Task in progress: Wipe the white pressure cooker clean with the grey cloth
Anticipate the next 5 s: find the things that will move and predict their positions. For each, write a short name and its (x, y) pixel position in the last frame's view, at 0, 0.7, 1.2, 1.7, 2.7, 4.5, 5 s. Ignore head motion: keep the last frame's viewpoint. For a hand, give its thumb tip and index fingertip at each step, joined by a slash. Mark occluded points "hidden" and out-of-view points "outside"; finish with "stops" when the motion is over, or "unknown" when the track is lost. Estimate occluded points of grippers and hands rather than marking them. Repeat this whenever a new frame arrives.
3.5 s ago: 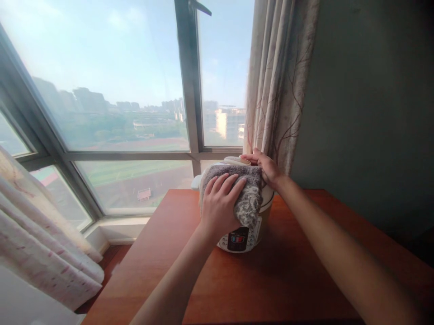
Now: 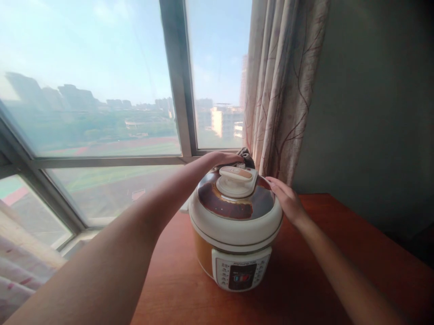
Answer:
grey patterned cloth: (245, 157) (202, 179) (223, 161) (218, 161) (229, 246) (177, 205) (182, 205)
left hand: (246, 162)/(241, 166) (202, 188)/(209, 174) (225, 170)/(225, 171) (221, 169)/(221, 170) (256, 298)/(260, 252) (184, 210)/(183, 201) (191, 204)/(190, 192)

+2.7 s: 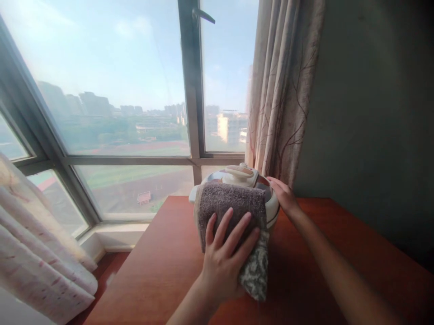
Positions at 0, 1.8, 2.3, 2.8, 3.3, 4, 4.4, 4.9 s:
grey patterned cloth: (233, 226) (190, 195) (194, 195) (189, 197) (197, 230) (203, 209) (205, 197) (234, 214)
left hand: (253, 265)/(258, 229) (195, 199)/(194, 193) (202, 194)/(200, 185) (189, 194)/(196, 194) (205, 232)/(200, 223) unknown
right hand: (271, 181)/(265, 178) (271, 181)/(264, 178) (271, 180)/(264, 178) (271, 181)/(264, 178) (272, 181)/(264, 179) (273, 182)/(266, 179) (273, 181)/(266, 179) (285, 175)/(272, 176)

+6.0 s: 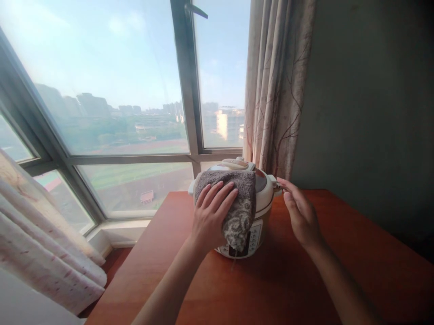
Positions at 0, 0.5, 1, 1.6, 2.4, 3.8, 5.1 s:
grey patterned cloth: (231, 203) (183, 194) (212, 193) (253, 192) (257, 201) (269, 189) (282, 187)
left hand: (234, 221)/(238, 192) (187, 193)/(196, 199) unknown
right hand: (285, 194)/(278, 180) (273, 194)/(268, 183) (271, 196)/(267, 184) (275, 207)/(276, 182) (241, 232)/(259, 193) (265, 204)/(267, 189) (280, 183)/(271, 185)

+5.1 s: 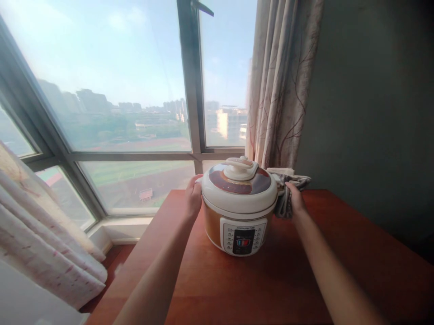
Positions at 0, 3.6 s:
grey patterned cloth: (286, 187) (278, 214)
right hand: (284, 182)/(274, 184) (261, 230)/(264, 221)

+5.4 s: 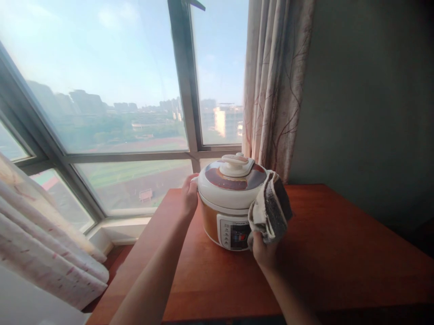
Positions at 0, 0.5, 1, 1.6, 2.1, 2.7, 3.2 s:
grey patterned cloth: hidden hidden (283, 192) (269, 231) (265, 201) (239, 241) hidden

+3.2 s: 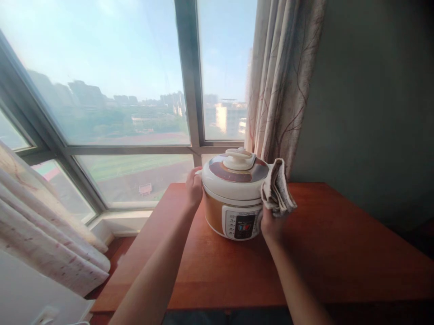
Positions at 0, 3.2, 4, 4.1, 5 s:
grey patterned cloth: hidden (287, 236) (251, 250) (249, 244) (224, 217)

